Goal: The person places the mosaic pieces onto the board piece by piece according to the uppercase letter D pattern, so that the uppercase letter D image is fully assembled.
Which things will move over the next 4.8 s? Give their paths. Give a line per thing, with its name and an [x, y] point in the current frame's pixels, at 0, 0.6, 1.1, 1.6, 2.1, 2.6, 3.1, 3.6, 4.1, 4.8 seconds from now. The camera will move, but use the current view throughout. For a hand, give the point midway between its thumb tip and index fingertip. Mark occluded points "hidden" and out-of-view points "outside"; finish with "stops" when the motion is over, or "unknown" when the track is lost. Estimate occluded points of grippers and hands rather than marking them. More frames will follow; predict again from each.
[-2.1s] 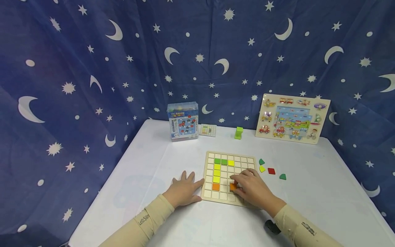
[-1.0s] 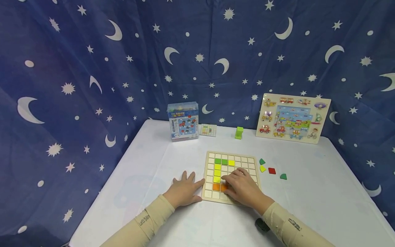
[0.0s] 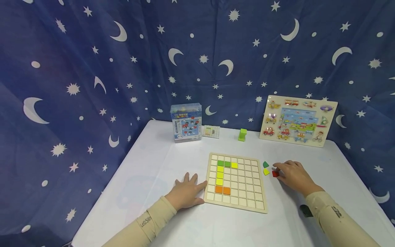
red square tile: [275, 174] [274, 174] [249, 174] [238, 177] [242, 178] stops
right hand: [275, 173] [273, 173] [248, 173] [237, 176] [241, 177] [241, 177] [241, 176] [276, 176] [272, 174] [269, 176]

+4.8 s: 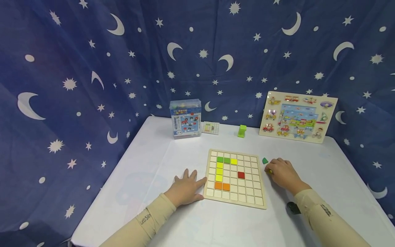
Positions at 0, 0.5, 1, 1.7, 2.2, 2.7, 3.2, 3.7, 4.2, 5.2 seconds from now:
yellow quarter-circle tile: [270, 171] [274, 170] [273, 171] [241, 181] [233, 186] stops
green quarter-circle tile: [286, 177] [286, 177] [286, 177] [286, 177] [286, 177] [286, 177] [286, 177] [286, 176] [285, 175] [279, 175]
right hand: [268, 173] [271, 173] [272, 174] [240, 183] [230, 188] [233, 187] [232, 187] [266, 176] [281, 178] [276, 177]

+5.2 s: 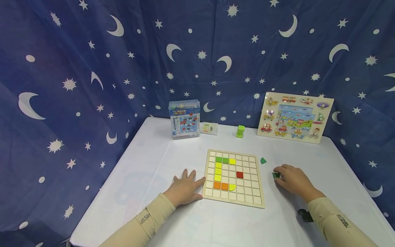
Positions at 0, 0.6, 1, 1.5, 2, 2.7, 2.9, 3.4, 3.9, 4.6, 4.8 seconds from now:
green quarter-circle tile: [276, 175] [247, 179] [240, 180] stops
green quarter-circle tile: [263, 161] [263, 161] [263, 161] [263, 161] [264, 161] [266, 161] [265, 162] [265, 162] [262, 162] [241, 168] [240, 167]
right hand: [274, 177] [244, 180] [238, 182] [240, 182] [254, 168] [263, 163] [263, 163] [263, 164] [260, 162] [237, 169] [236, 169]

